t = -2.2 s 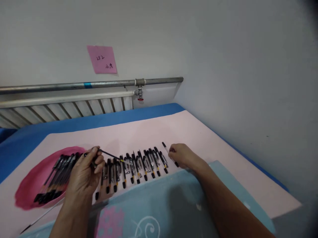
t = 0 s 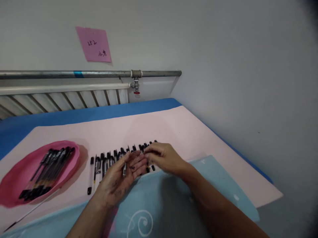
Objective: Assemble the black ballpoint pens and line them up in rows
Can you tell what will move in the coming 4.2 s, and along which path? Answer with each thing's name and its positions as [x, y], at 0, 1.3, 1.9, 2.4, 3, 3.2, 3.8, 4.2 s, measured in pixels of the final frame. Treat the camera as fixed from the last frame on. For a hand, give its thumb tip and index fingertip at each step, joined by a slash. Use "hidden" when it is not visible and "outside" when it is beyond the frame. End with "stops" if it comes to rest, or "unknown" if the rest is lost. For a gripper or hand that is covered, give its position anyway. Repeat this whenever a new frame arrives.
clear and black pen cap: [125, 169] [123, 165] [130, 167] [146, 167] [163, 150] [162, 150] hidden hidden
small metal pen tip: [133, 168] [167, 158] [167, 159] hidden hidden hidden hidden hidden
left hand: [131, 153]/[138, 152] [126, 153]/[130, 154] [135, 156]/[138, 154] [144, 162]/[144, 158] [125, 151]/[127, 148] [115, 147]/[117, 145] [45, 149]/[45, 148] [70, 159]/[63, 156]
right hand: [149, 153]/[144, 154] [171, 156]/[168, 159] [170, 154]/[169, 159] [149, 169]/[146, 167] [166, 149]/[164, 148] [165, 147]/[164, 149] [164, 143]/[162, 146] [161, 145]/[161, 148]

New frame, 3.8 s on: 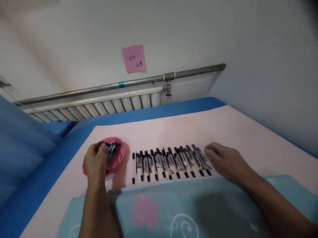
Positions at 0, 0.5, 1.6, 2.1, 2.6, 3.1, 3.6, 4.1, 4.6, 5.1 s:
black ballpoint pen with clear barrel: hidden hidden [180, 163] [188, 172] [189, 174] [189, 173] [188, 170] [182, 168] [186, 167] [216, 152]
clear and black pen cap: hidden hidden [159, 149] [162, 152] [155, 163] [154, 164] [153, 164] [145, 158] [151, 161] [134, 155]
left hand: [106, 143]/[105, 142] [118, 152]/[113, 150] [154, 144]/[157, 144] [161, 151]/[165, 149] [162, 150]/[164, 150] [160, 150]/[163, 149] [160, 150]/[162, 148] [151, 145]/[152, 144] [162, 151]/[162, 149] [136, 143]/[136, 142]
right hand: [205, 149]/[203, 152] [203, 151]/[201, 155] [181, 177]/[180, 181] [183, 176]/[179, 184] [180, 181]/[180, 181] [181, 174]/[179, 181] [180, 174]/[179, 174] [177, 177]/[181, 175] [178, 173]/[181, 174] [214, 153]/[210, 153]

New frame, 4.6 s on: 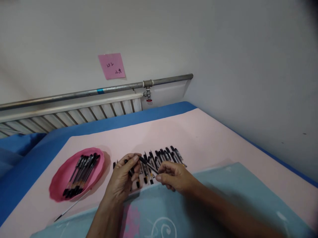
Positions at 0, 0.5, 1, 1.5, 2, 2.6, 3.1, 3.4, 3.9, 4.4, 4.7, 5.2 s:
black ballpoint pen with clear barrel: [155, 171] [187, 151] [185, 157] stops
black ink refill: hidden [128, 160] [133, 163] [137, 166] [162, 172] [188, 160] hidden hidden hidden hidden hidden hidden
clear and black pen cap: [129, 169] [113, 165] [117, 167] [121, 168] [146, 180] [148, 181] [148, 180] [148, 181] [147, 180] [153, 182] [154, 184] [150, 180]
small metal pen tip: hidden hidden hidden hidden hidden hidden [155, 177] [155, 177] [154, 177] [159, 178] [160, 179] [193, 166]
left hand: [139, 156]/[140, 155] [114, 151]/[114, 151] [121, 153]/[121, 153] [127, 154]/[126, 154] [154, 162]/[153, 163] [156, 166]/[157, 162] [152, 163]/[156, 161] [152, 163]/[157, 161] [151, 164]/[155, 161] [154, 164]/[159, 161] [155, 166]/[160, 161] [154, 161]/[158, 160]
right hand: [157, 176]/[159, 177] [188, 152]/[186, 152] [187, 158]/[185, 159] [188, 157]/[185, 160] [172, 177]/[166, 176] [191, 158]/[188, 160] [185, 159]/[182, 162] [194, 165]/[191, 164] [199, 172]/[192, 166] [168, 177]/[161, 175] [164, 180]/[160, 182] [197, 163]/[192, 164]

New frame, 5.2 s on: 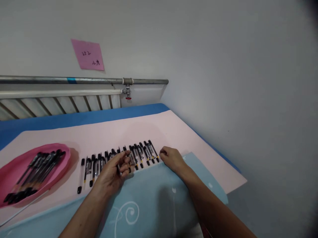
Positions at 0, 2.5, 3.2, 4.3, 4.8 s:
black ballpoint pen with clear barrel: hidden hidden [48, 143] [186, 130] [146, 143]
clear and black pen cap: hidden hidden [48, 138] [178, 132] [135, 131]
left hand: [125, 152]/[129, 151] [52, 161]/[50, 162] [58, 149]/[57, 147] [106, 152]/[102, 150] [123, 139]/[126, 139]
right hand: [163, 154]/[160, 155] [157, 144]/[156, 145] [154, 143]/[153, 145] [181, 127]/[181, 128] [149, 143]/[145, 142]

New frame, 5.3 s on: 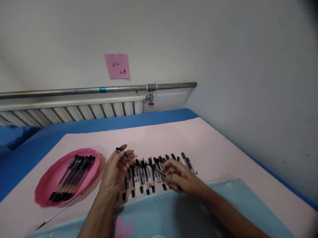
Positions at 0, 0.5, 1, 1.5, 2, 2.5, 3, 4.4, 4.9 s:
black ballpoint pen with clear barrel: [163, 175] [166, 185] [163, 184] [160, 180] [161, 186] [168, 179] [201, 162] [198, 169] [193, 168]
black ink refill: hidden hidden hidden hidden hidden [135, 163] [130, 165] [152, 180] [183, 176]
clear and black pen cap: [122, 153] [133, 168] [131, 168] [129, 167] [128, 167] [109, 164] [111, 165] [131, 171] [139, 172]
left hand: [127, 151]/[128, 147] [145, 161]/[148, 158] [143, 159]/[145, 161] [142, 159]/[143, 160] [140, 158]/[141, 159] [114, 152]/[114, 154] [117, 154]/[117, 154] [139, 160]/[138, 162] [152, 165]/[151, 167]
right hand: [168, 176]/[165, 172] [167, 180]/[165, 173] [162, 176]/[159, 184] [160, 185]/[159, 183] [160, 179]/[158, 186] [169, 174]/[171, 177] [205, 163]/[205, 166] [194, 162]/[188, 161] [184, 177]/[179, 176]

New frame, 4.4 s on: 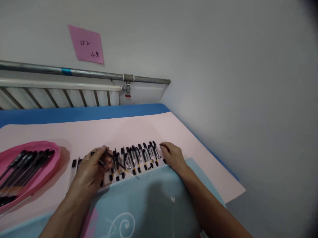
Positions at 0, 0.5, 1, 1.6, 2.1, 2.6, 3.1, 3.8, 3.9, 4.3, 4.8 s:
black ink refill: [121, 165] [150, 159] [162, 154] [162, 154] [162, 153] [162, 153] hidden hidden hidden hidden hidden
clear and black pen cap: [98, 159] [107, 159] [111, 161] [125, 168] [120, 163] [134, 172] [164, 143] [161, 147] stops
small metal pen tip: hidden hidden hidden [138, 169] [167, 157] [166, 159] [166, 159] hidden hidden hidden hidden
left hand: [109, 148]/[108, 150] [121, 151]/[121, 153] [126, 155]/[123, 156] [140, 162]/[136, 169] [131, 161]/[131, 158] [139, 162]/[144, 160] [131, 156]/[135, 152] [131, 156]/[134, 155] stops
right hand: [161, 148]/[157, 147] [151, 160]/[147, 160] [164, 151]/[161, 153] [139, 172]/[136, 168] [169, 156]/[167, 157] [153, 175]/[148, 171] [166, 148]/[164, 148] [164, 157]/[161, 157] [163, 157]/[160, 158] [162, 158]/[159, 159] [165, 154]/[164, 155]

